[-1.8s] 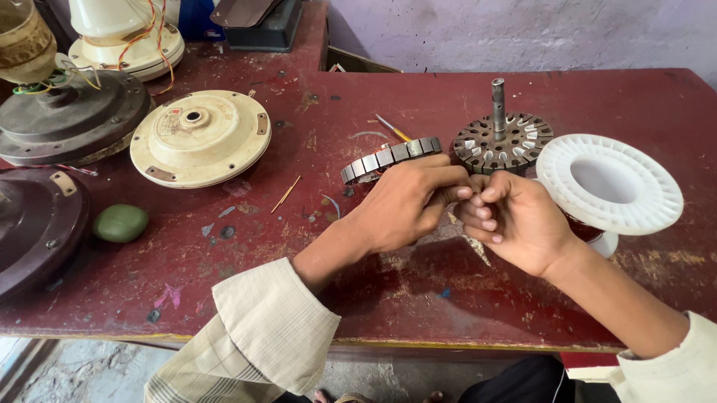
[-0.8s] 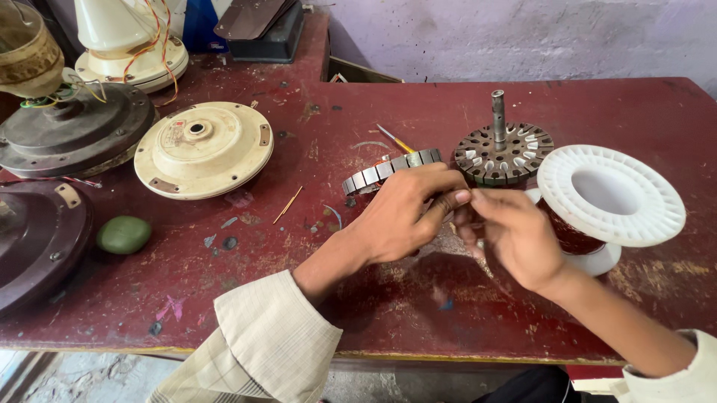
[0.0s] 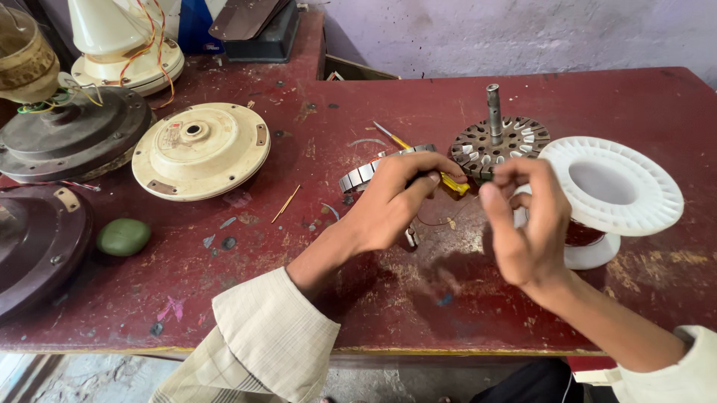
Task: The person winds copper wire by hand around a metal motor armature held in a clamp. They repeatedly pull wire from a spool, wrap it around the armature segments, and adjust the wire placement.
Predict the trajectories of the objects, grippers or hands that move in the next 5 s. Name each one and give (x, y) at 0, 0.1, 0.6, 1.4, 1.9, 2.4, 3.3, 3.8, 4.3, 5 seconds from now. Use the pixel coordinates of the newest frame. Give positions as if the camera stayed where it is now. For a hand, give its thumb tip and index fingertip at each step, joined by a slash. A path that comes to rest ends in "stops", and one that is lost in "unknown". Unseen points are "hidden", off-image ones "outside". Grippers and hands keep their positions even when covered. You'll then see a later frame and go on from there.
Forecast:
thin copper wire strand: (479, 182) (475, 193) (473, 199) (473, 184) (448, 166) (453, 167) (460, 177) stops
left hand: (433, 181)/(458, 176) (432, 178)/(458, 171) (432, 189)/(453, 188) (455, 181)/(449, 187) (445, 173)/(445, 179) (448, 180)/(437, 179) (435, 194)/(447, 181) (448, 184)/(445, 183) (450, 182)/(450, 181) (450, 182)/(452, 175)
right hand: (490, 195)/(492, 186) (471, 211)/(488, 197) (492, 210)/(486, 225) (506, 187)/(502, 206) (448, 182)/(451, 162) (469, 169)/(464, 163) (467, 178)/(469, 170) (465, 188)/(476, 155) (472, 169)/(471, 164) (457, 187)/(469, 176)

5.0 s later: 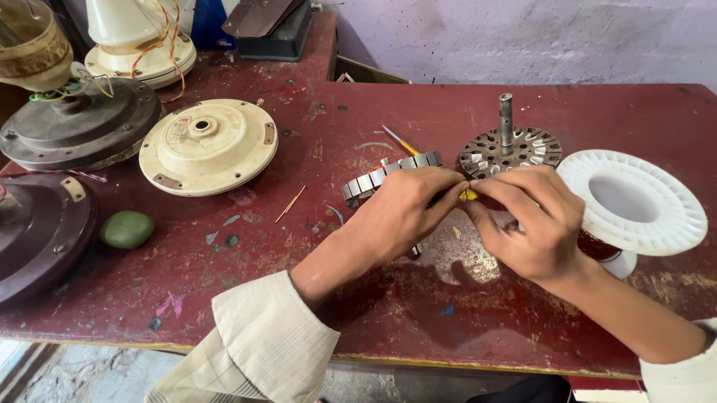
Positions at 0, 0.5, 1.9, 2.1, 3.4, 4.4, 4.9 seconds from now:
left hand: (460, 194)/(462, 187) (441, 207)/(462, 187) (460, 208)/(456, 194) (461, 211)/(459, 194) (452, 205)/(461, 187) (436, 208)/(444, 197) (441, 194)/(435, 193)
right hand: (467, 199)/(480, 189) (472, 196)/(475, 191) (480, 194)/(468, 197) (476, 202)/(466, 197) (474, 185)/(476, 178) (469, 191)/(476, 188) (489, 189)/(474, 190)

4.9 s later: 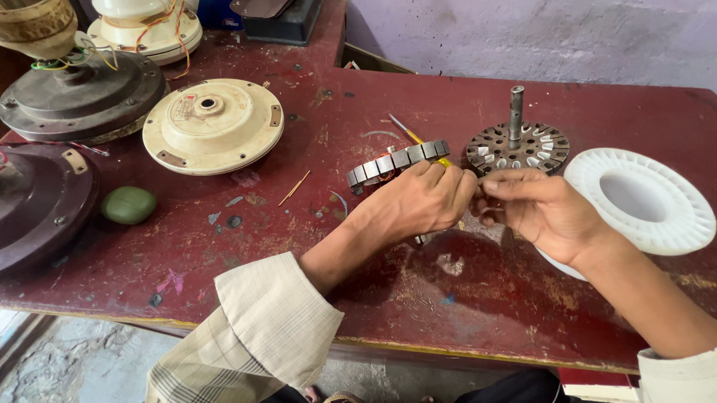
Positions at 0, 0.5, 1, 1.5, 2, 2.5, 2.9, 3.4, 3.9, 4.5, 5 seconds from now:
white spool of copper wire: (622, 213) (622, 213) (630, 219) (637, 229) (637, 229) (680, 153) (597, 43) (455, 17) outside (383, 142) (362, 152)
steel motor armature with shaft: (398, 161) (398, 161) (398, 161) (408, 168) (411, 165) stops
thin copper wire strand: (478, 182) (476, 194) hidden hidden hidden hidden hidden hidden (471, 171) (429, 183) (443, 154)
left hand: (454, 186)/(448, 185) (448, 194)/(446, 192) (412, 186)/(426, 145) (391, 186)/(403, 141) (392, 184)/(398, 135) (389, 150)/(395, 136) outside outside outside (376, 164)/(350, 163) (349, 197)/(333, 179)
right hand: (501, 184)/(486, 185) (493, 196)/(487, 189) (575, 217)/(575, 192) (470, 240)/(479, 177) (574, 233)/(655, 160) (666, 202)/(674, 172) (571, 76)/(621, 24) (551, 130)/(484, 101) (506, 148)/(514, 178) (443, 219)/(434, 193) (456, 148)/(455, 149)

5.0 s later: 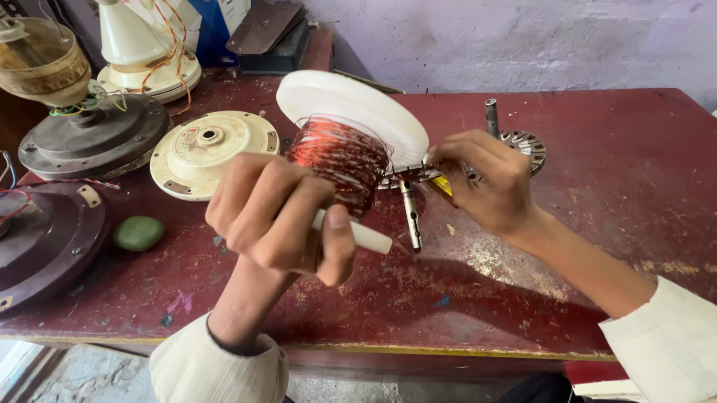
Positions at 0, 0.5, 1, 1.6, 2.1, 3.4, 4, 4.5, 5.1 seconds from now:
white spool of copper wire: (342, 160) (332, 137) (317, 162) (334, 257) (431, 304) (533, 236) (523, 223) stops
steel motor armature with shaft: (404, 177) (404, 177) (404, 177) (404, 177) (404, 177) (404, 177) (414, 166) (415, 162) (419, 162)
thin copper wire strand: (426, 161) (398, 152) (391, 153) (416, 155) (422, 169) (457, 162) (438, 187) (446, 192) (447, 190)
left hand: (335, 201)/(322, 187) (324, 147)/(314, 148) (307, 125)/(294, 146) (359, 177)/(348, 209) (486, 242)/(455, 187) (528, 297)/(545, 273) (394, 189)/(403, 141) (397, 187)/(399, 148) (392, 179)/(396, 146)
right hand: (437, 155)/(436, 156) (425, 169)/(405, 158) (424, 169)/(409, 164) (435, 155)/(424, 152) (434, 163)/(434, 162) (481, 173)/(475, 149) (460, 194)/(470, 190) (473, 193)/(470, 193) (478, 179)/(467, 185)

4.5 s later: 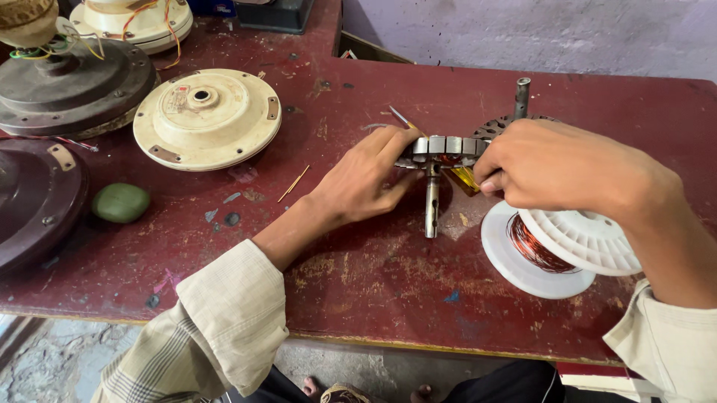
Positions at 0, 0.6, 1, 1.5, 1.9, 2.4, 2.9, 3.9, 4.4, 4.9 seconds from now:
steel motor armature with shaft: (437, 150) (439, 150) (440, 151) (434, 150) (435, 151) (428, 155) (428, 155) (413, 161) (413, 160) (421, 157)
thin copper wire strand: (468, 186) (471, 184) (473, 184) (486, 168) (462, 197) (477, 205) (477, 206) (471, 189) (477, 178) (487, 207)
left hand: (415, 177)/(420, 134) (407, 167)/(417, 131) (392, 159)/(416, 131) (385, 167)/(396, 150) (399, 168)/(407, 133) (459, 226)/(447, 206) (455, 220)/(445, 210) (461, 206)/(447, 203) (446, 208)/(429, 207) (451, 217)/(458, 200)
right hand: (500, 189)/(494, 188) (508, 175)/(493, 179) (511, 179)/(492, 176) (530, 168)/(501, 154) (497, 205)/(474, 194) (502, 201)/(502, 203) (507, 204)/(501, 207) (484, 168)/(526, 167) (524, 156)/(562, 155) (512, 179)/(538, 172)

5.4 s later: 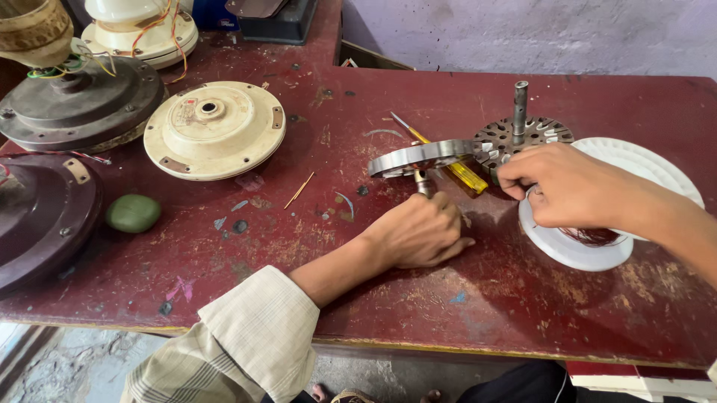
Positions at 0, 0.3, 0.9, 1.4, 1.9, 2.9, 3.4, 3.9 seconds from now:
thin copper wire strand: (491, 207) (492, 209) hidden hidden hidden (425, 140) (468, 133) (470, 136)
left hand: (468, 243)/(428, 228) (462, 239)/(424, 228) (403, 168)/(397, 148) (400, 169)/(398, 123) (386, 172)/(397, 121) (389, 170)/(406, 136) (425, 177)/(419, 134) (414, 167)/(425, 133)
right hand: (538, 202)/(527, 192) (523, 203)/(525, 192) (502, 162)/(512, 161) (418, 181)/(397, 126) (402, 173)/(396, 163) (426, 123)/(438, 125) (507, 117)/(514, 112) (525, 129)/(509, 123)

